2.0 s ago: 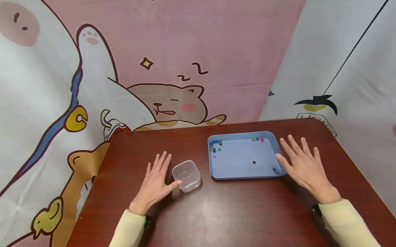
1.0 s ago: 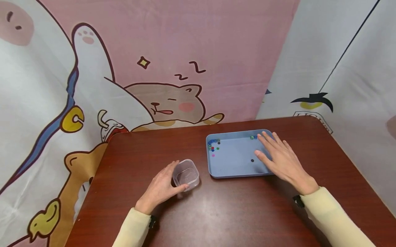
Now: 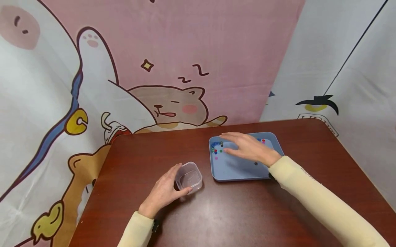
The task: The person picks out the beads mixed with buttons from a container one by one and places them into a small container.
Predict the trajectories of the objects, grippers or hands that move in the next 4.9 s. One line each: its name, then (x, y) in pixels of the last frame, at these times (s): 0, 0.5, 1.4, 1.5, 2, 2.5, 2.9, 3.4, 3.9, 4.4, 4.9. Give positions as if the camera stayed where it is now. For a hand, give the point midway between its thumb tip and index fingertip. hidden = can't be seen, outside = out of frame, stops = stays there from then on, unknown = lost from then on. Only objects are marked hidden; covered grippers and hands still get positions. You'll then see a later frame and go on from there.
green glass bead: (213, 151) hidden hidden hidden (213, 149) (214, 144) (210, 151) (200, 165) (194, 175) (193, 179) (189, 174)
right hand: (226, 144) (220, 149) (218, 155) (218, 155) (217, 151) (217, 147) (214, 154) (203, 167) (198, 177) (197, 179) (211, 168)

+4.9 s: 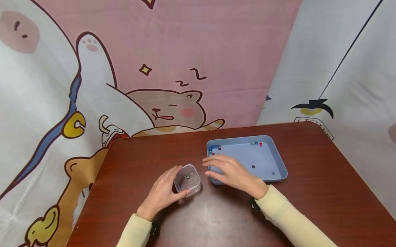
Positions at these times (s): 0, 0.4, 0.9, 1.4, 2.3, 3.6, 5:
brown glass bead: (219, 146) (219, 146) (219, 146) (219, 146) (219, 146) (222, 147) (208, 155)
right hand: (208, 171) (224, 154) (227, 144) (224, 145) (222, 150) (225, 148) (211, 157)

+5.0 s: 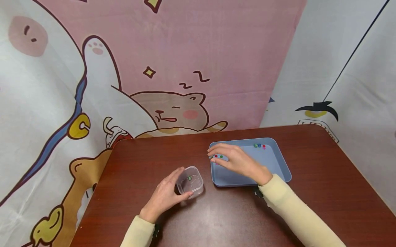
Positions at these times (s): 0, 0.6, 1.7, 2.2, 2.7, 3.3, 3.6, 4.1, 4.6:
brown glass bead: (210, 157) (201, 168) (197, 180) (192, 178) stops
right hand: (214, 159) (205, 170) (200, 181) (209, 175) (223, 163) (228, 154) (228, 150) (227, 147) (224, 147)

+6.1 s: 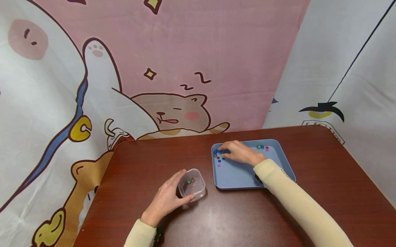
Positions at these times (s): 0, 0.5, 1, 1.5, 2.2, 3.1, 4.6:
blue glass bead: (220, 152) (221, 152) (222, 153) (222, 151) (220, 150) (212, 160) (199, 182)
right hand: (224, 154) (225, 155) (226, 156) (226, 153) (224, 152) (216, 163) (202, 184)

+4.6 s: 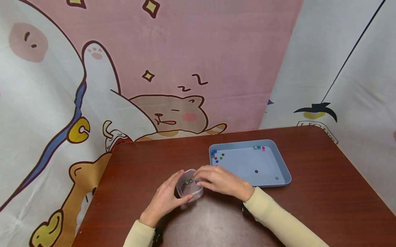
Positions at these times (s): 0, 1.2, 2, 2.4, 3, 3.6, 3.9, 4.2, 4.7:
right hand: (200, 183) (205, 177) (222, 161) (223, 155) (221, 152) (220, 153) stops

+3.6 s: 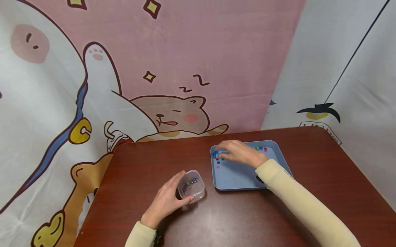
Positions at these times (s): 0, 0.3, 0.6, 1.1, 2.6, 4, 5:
blue glass bead: (217, 152) (217, 152) (217, 152) (217, 152) (219, 156) (217, 155) (199, 180)
right hand: (221, 154) (221, 155) (221, 155) (220, 156) (223, 158) (221, 157) (203, 181)

